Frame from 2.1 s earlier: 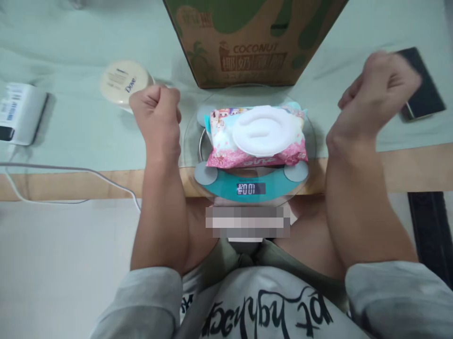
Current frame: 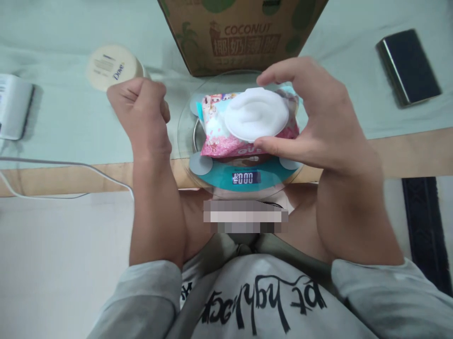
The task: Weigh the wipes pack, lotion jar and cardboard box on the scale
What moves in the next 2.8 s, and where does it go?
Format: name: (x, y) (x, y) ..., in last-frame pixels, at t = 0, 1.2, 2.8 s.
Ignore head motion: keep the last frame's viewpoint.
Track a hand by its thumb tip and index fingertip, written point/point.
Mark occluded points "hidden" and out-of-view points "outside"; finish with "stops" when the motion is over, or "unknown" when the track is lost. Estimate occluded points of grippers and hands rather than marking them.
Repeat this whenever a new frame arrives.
pink wipes pack with white lid: (248, 122) (350, 91) (352, 87)
Dove lotion jar: (116, 73) (118, 72) (257, 122)
left hand: (154, 91)/(134, 113) (145, 110)/(104, 64) (121, 68)/(131, 97)
right hand: (255, 141)/(247, 94) (339, 84)/(367, 21) (278, 111)/(277, 88)

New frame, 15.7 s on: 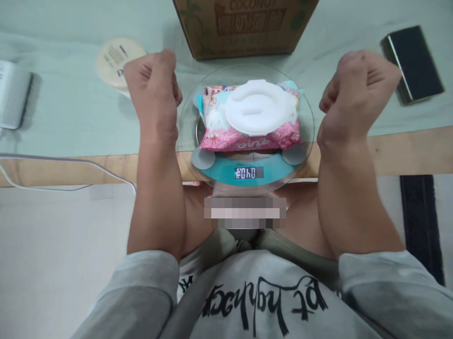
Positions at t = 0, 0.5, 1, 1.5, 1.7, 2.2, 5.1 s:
pink wipes pack with white lid: (251, 117) (247, 117) (301, 100) (369, 78) stops
Dove lotion jar: (120, 66) (120, 66) (120, 66) (133, 66) (127, 54) (254, 107) (249, 108)
left hand: (158, 59)/(163, 90) (127, 44)/(145, 83) unknown
right hand: (342, 57)/(347, 92) (248, 144)/(234, 84) unknown

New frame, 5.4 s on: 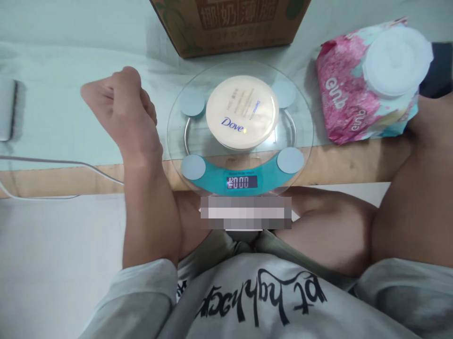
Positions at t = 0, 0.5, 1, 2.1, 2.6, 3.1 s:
Dove lotion jar: (242, 113) (242, 113) (242, 113) (243, 113) (118, 67) (110, 77)
left hand: (118, 83)/(113, 111) (119, 80)/(115, 109) (132, 80)/(119, 113) (265, 153)/(257, 80) (154, 101)/(75, 42) (126, 86)/(43, 18)
right hand: (369, 92)/(451, 72) (391, 70)/outside (261, 183)/(272, 154) (285, 151)/(292, 163) (302, 134)/(305, 150) (312, 38)/outside

